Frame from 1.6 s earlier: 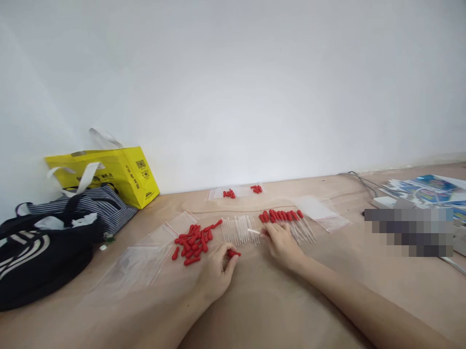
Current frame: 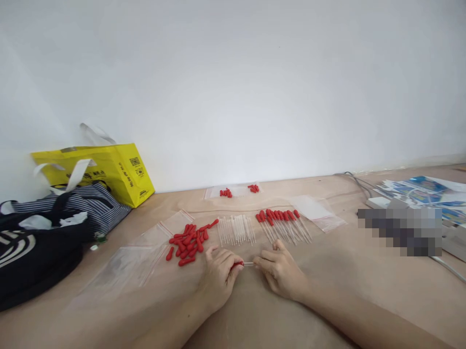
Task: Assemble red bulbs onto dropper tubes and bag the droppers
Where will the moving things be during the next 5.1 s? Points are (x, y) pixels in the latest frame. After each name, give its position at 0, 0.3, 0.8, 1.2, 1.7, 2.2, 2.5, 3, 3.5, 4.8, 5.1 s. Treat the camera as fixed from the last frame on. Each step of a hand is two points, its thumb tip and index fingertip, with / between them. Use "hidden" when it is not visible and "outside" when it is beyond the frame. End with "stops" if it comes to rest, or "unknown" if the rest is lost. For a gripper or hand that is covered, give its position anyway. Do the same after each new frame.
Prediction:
red rubber bulb: (238, 264) (241, 267) (241, 270) (238, 265) (252, 226) (258, 218) stops
clear glass dropper tube: (249, 264) (250, 266) (249, 270) (249, 263) (261, 235) (264, 227) (263, 227) hidden hidden hidden hidden
red rubber bulb: (215, 222) (215, 222) (215, 222) (215, 222) (215, 222) (215, 222) (215, 222) (217, 220) (235, 264) (233, 267) (238, 275)
clear glass dropper tube: hidden hidden hidden hidden hidden hidden hidden hidden (252, 226) (248, 265) (248, 271)
left hand: (240, 264)/(242, 270) (241, 267)/(244, 273) (242, 271)/(244, 278) (241, 267)/(241, 269) (230, 256)/(227, 235) (219, 249)/(220, 241) (218, 239)/(217, 237) (217, 220)/(221, 217) (233, 269)/(234, 267) (240, 266)/(243, 270) (242, 273)/(246, 278)
right hand: (262, 264)/(258, 271) (264, 267)/(259, 273) (255, 268)/(258, 277) (256, 262)/(251, 267) (269, 242)/(259, 235) (271, 224)/(270, 225) (266, 225)/(266, 227) (252, 226)/(256, 228) (258, 230)/(259, 233) (259, 267)/(253, 271) (260, 271)/(256, 279)

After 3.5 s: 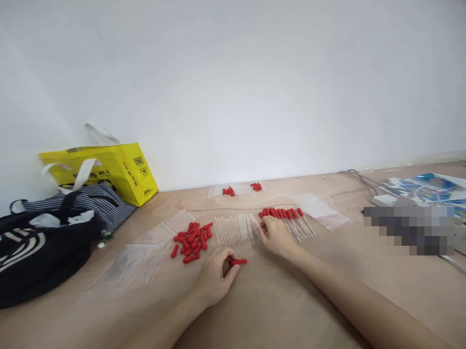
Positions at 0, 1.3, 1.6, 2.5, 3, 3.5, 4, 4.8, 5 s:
red rubber bulb: (239, 262) (237, 265) (242, 272) (241, 274) (236, 260) (255, 215) stops
clear glass dropper tube: (256, 224) (252, 262) (252, 269) (253, 270) (251, 260) (260, 224) (261, 226) stops
red rubber bulb: hidden hidden hidden hidden hidden hidden (204, 246) (214, 237) (239, 261)
left hand: (237, 267)/(238, 265) (244, 264)/(246, 267) (246, 271)/(250, 276) (249, 274)/(250, 278) (243, 266)/(245, 258) (212, 242)/(211, 237) (210, 244)/(205, 240) (209, 242)/(215, 234) (232, 260)/(240, 255)
right hand: (261, 228)/(262, 231) (262, 265)/(256, 269) (263, 269)/(260, 277) (259, 269)/(257, 276) (263, 262)/(257, 263) (263, 227)/(262, 227) (256, 225)/(260, 228) (276, 242)/(271, 245) (279, 250)/(264, 245)

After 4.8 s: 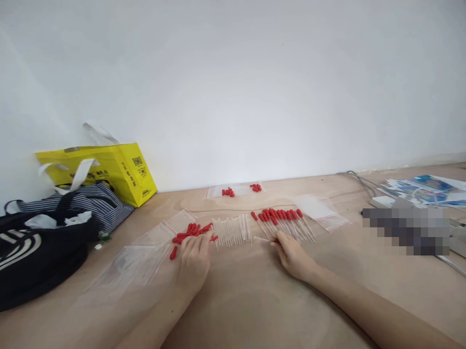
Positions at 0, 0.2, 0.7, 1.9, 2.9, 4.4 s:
red rubber bulb: (214, 238) (239, 262) (238, 257) (240, 272) (259, 217) (259, 216)
clear glass dropper tube: (264, 239) (262, 245) (254, 256) (253, 269) (266, 226) hidden
left hand: (209, 243)/(214, 235) (232, 261)/(240, 256) (238, 259)/(241, 260) (245, 272)/(247, 276) (209, 247)/(208, 238) (209, 236)/(212, 238)
right hand: (276, 243)/(271, 246) (279, 251)/(264, 246) (265, 259)/(261, 264) (263, 269)/(258, 275) (270, 229)/(267, 226) (266, 252)/(269, 254)

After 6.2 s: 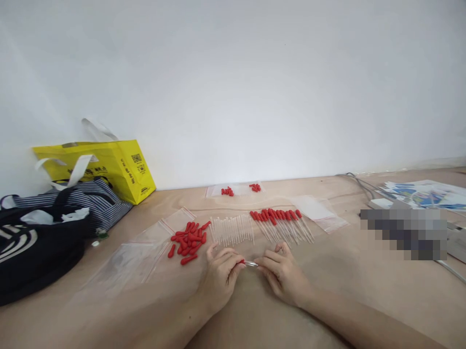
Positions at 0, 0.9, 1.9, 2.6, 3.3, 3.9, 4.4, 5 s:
red rubber bulb: (242, 262) (241, 266) (257, 216) hidden hidden hidden hidden hidden
clear glass dropper tube: (251, 264) (250, 266) (262, 225) hidden hidden hidden hidden hidden
red rubber bulb: hidden hidden hidden hidden (236, 254) (239, 255) (241, 259) (243, 270)
clear glass dropper tube: hidden hidden hidden hidden (263, 242) (253, 256) (252, 260) (252, 268)
left hand: (241, 262)/(246, 268) (244, 267)/(245, 266) (204, 252)/(199, 248) (205, 243)/(201, 239) (229, 257)/(232, 257) (240, 257)/(244, 258) (243, 260)/(246, 265) (246, 270)/(249, 275)
right hand: (264, 266)/(256, 270) (258, 267)/(253, 267) (268, 222)/(268, 223) (250, 226)/(254, 228) (271, 245)/(268, 249) (264, 259)/(256, 259) (262, 265)/(255, 271) (263, 270)/(259, 277)

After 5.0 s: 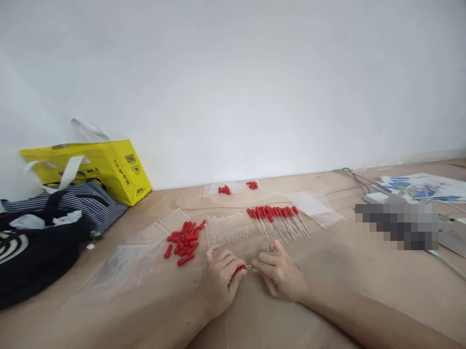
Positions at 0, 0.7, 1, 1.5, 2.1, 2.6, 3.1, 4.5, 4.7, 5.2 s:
red rubber bulb: (240, 269) (232, 253) (251, 214) (249, 214) hidden hidden hidden hidden hidden hidden
clear glass dropper tube: (249, 267) (245, 255) (258, 225) hidden hidden hidden hidden hidden hidden hidden
red rubber bulb: (202, 225) (202, 225) (202, 225) (202, 225) (203, 221) (231, 251) (232, 250) (234, 257) (232, 250) (249, 214)
clear glass dropper tube: hidden hidden hidden hidden hidden (248, 247) (247, 248) (244, 256) (246, 251) (255, 224)
left hand: (243, 268)/(246, 273) (231, 253)/(234, 248) (207, 242)/(204, 230) (197, 229)/(197, 229) (205, 218)/(199, 222) (228, 255)/(236, 248) (229, 254)/(238, 248) (239, 258)/(240, 263) (234, 254)/(235, 244) (210, 244)/(204, 232)
right hand: (260, 268)/(256, 275) (257, 255)/(253, 255) (261, 228)/(255, 224) (251, 225)/(251, 228) (245, 223)/(248, 226) (261, 249)/(252, 250) (261, 253)/(248, 250) (252, 257)/(246, 258) (257, 250)/(250, 250) (257, 224)/(257, 222)

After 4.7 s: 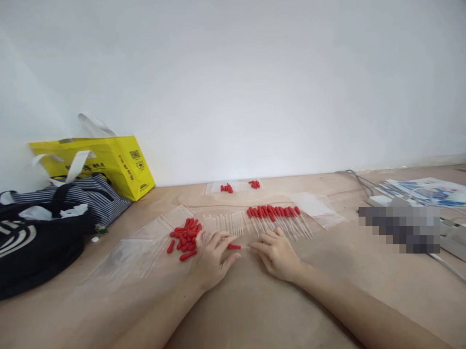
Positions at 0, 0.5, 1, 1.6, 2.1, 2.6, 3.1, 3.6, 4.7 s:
red rubber bulb: (234, 247) (251, 213) hidden hidden hidden hidden hidden hidden hidden
clear glass dropper tube: (247, 248) (256, 222) hidden hidden hidden hidden hidden hidden hidden
red rubber bulb: hidden hidden hidden hidden hidden hidden (231, 243) (233, 245) (238, 259)
clear glass dropper tube: hidden hidden hidden (253, 221) (266, 229) (261, 223) (251, 241) (249, 243) (245, 258)
pile of red rubber bulbs: (186, 238) (186, 238) (186, 238) (198, 234) (204, 238) stops
left hand: (235, 251)/(236, 242) (211, 241)/(206, 228) (189, 227)/(186, 226) (203, 229)/(203, 227) (200, 219)/(202, 219) (221, 225)/(224, 227) (234, 248)/(230, 245) (236, 249)/(232, 243) (242, 257)/(244, 263)
right hand: (258, 248)/(251, 248) (258, 223)/(258, 221) (247, 221)/(251, 223) (260, 224)/(262, 225) (272, 234)/(273, 238) (276, 235)/(264, 229) (264, 246)/(258, 248) (261, 248)/(256, 251) (257, 258)/(250, 261)

